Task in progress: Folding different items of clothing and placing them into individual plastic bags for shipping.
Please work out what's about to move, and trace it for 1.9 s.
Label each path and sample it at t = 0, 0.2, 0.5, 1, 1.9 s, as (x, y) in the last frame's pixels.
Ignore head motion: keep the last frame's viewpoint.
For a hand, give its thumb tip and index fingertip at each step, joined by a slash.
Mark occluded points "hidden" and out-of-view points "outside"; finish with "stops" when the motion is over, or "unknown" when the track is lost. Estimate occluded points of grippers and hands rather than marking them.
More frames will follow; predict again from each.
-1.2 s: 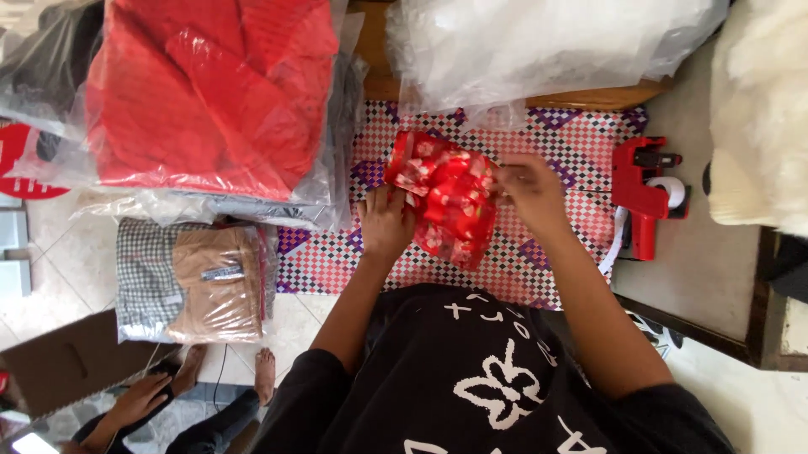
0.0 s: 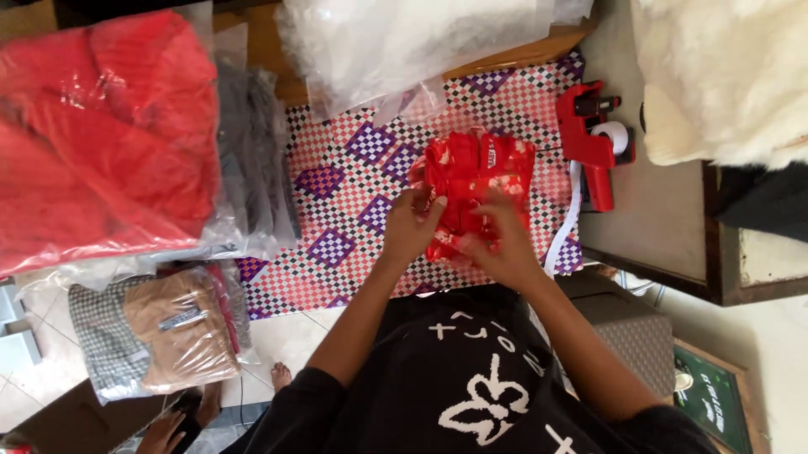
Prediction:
red floral dress with bow: (477, 192) (479, 198) (471, 200) stops
left hand: (445, 195)/(427, 190) (460, 194)/(441, 196) (442, 189)/(436, 204) (428, 216)/(414, 215) (444, 216)/(432, 196)
right hand: (462, 246)/(478, 211) (503, 206)/(512, 206) (502, 200)/(501, 196) (507, 193)/(500, 200) (497, 201)/(510, 177)

